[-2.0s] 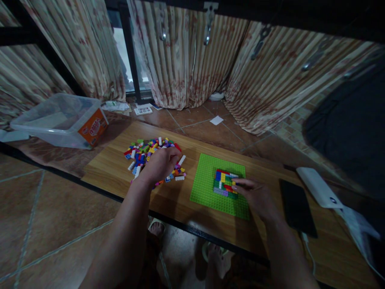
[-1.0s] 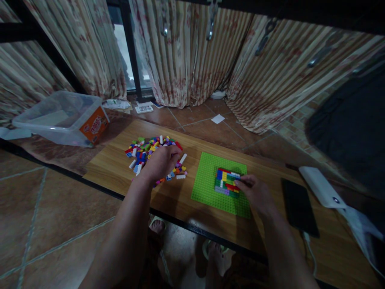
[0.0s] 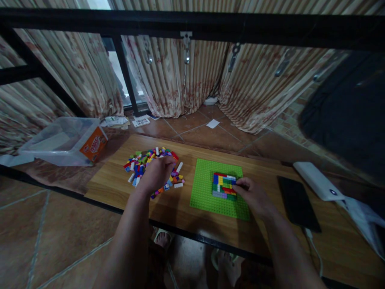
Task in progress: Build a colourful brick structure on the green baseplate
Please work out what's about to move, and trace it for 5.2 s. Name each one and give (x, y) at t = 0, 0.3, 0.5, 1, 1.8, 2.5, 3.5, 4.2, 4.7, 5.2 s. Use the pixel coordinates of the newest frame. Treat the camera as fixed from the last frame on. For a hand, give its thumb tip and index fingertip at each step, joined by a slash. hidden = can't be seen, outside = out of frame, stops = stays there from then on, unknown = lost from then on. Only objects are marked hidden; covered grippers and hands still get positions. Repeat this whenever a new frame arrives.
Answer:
long white brick: (179, 167) (179, 167) (179, 167) (179, 167) (189, 161) (228, 190) (219, 193) stops
right hand: (232, 185)/(234, 186) (232, 185)/(234, 186) (232, 186)/(234, 186) (232, 186)/(234, 186) (243, 177)/(241, 179) (228, 194)/(225, 192) (226, 196)/(223, 198) (224, 194)/(225, 199) (223, 195)/(225, 199) (244, 178)/(245, 191)

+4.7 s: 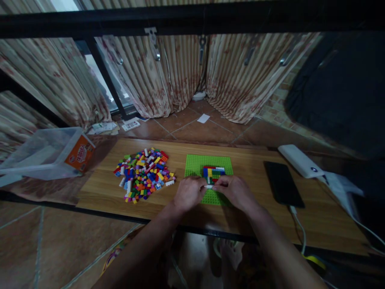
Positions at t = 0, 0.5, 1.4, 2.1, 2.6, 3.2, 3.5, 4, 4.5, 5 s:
long red brick: (164, 154) (164, 154) (164, 154) (164, 154) (164, 154) hidden hidden hidden hidden (179, 168)
left hand: (205, 187)/(206, 189) (207, 188)/(207, 186) (209, 188)/(211, 190) (204, 191)/(206, 189) (204, 191)/(205, 192) (169, 158)/(166, 151) (165, 158)/(168, 158) (168, 161)/(169, 162) (176, 163)/(177, 167) (177, 171)/(178, 172)
right hand: (213, 186)/(215, 190) (230, 167)/(233, 179) (219, 169)/(220, 176) (208, 171)/(210, 176) (209, 170)/(210, 175) (212, 169)/(213, 175) (221, 166)/(221, 172) (226, 164)/(225, 173) (223, 165)/(222, 172) (188, 186)/(186, 190)

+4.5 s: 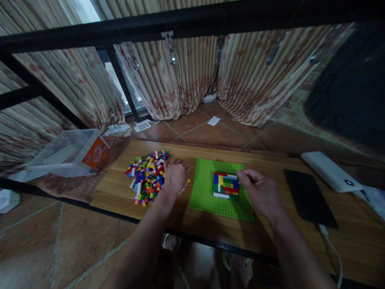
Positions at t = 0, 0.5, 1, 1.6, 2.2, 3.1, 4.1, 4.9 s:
long red brick: hidden (190, 172) (183, 177) stops
left hand: (187, 167)/(188, 171) (188, 175)/(188, 177) (167, 165)/(172, 165) (161, 166)/(167, 169) (161, 167)/(166, 170) (138, 160)/(142, 158) (130, 167)/(133, 170) (141, 188)/(139, 189)
right hand: (238, 173)/(236, 180) (199, 193)/(197, 197) (179, 197)/(175, 194) (176, 194)/(172, 190) (169, 198)/(165, 193) (173, 191)/(174, 189) (174, 194)/(172, 193) (181, 191)/(184, 183)

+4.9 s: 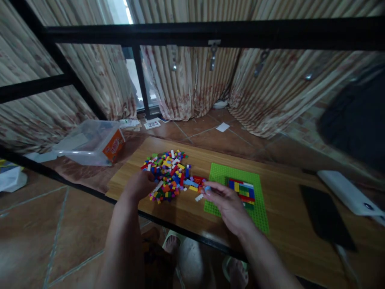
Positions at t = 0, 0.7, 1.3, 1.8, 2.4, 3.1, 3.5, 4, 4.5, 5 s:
small light blue brick: (207, 189) (226, 193) (288, 187) (280, 187) (270, 186) (252, 188) (258, 186) stops
light blue brick: hidden (202, 175) (231, 191) (233, 190) (235, 192) stops
left hand: (157, 184)/(154, 185) (201, 178)/(203, 176) (230, 193)/(235, 193) (231, 193)/(234, 192) (231, 193)/(235, 194) (229, 193)/(234, 194) (228, 197)/(235, 199) (228, 199)/(236, 200) (235, 196)/(236, 200) (233, 196)/(234, 198)
right hand: (205, 192)/(204, 184) (227, 192)/(222, 188) (290, 185)/(287, 183) (284, 185)/(281, 183) (275, 186)/(272, 182) (253, 192)/(249, 186) (258, 189)/(255, 183) stops

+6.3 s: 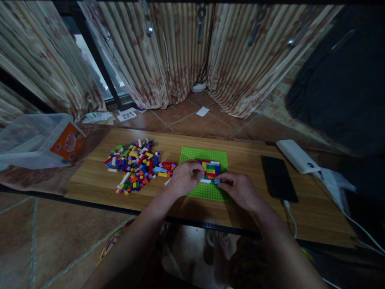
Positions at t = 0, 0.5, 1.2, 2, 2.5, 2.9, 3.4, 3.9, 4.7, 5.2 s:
white brick: (168, 181) (168, 181) (168, 181) (168, 181) (168, 181) (168, 181) (168, 181) (168, 181) (179, 177) (209, 176)
left hand: (202, 172)/(205, 175) (216, 184)/(216, 183) (216, 183)/(215, 184) (193, 163)/(196, 159) (204, 181)/(207, 167) (202, 181)/(206, 167) (204, 180)/(206, 168) (158, 148)/(161, 143) (155, 148)/(157, 144) (167, 152)/(171, 150)
right hand: (219, 184)/(213, 181) (220, 183)/(214, 182) (219, 178)/(221, 184) (230, 166)/(228, 173) (216, 175)/(221, 178) (215, 178)/(222, 180) (222, 167)/(226, 174) (181, 182)/(177, 184) (179, 179)/(175, 180) (211, 176)/(207, 177)

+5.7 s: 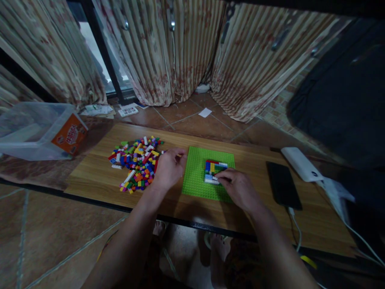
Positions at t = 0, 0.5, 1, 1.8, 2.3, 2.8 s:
left hand: (185, 157)/(188, 155) (212, 182)/(216, 178) stops
right hand: (220, 178)/(213, 179) (221, 178)/(216, 180) (227, 176)/(226, 176) (224, 175)/(227, 176) (226, 179)/(222, 179) (224, 180)/(220, 181)

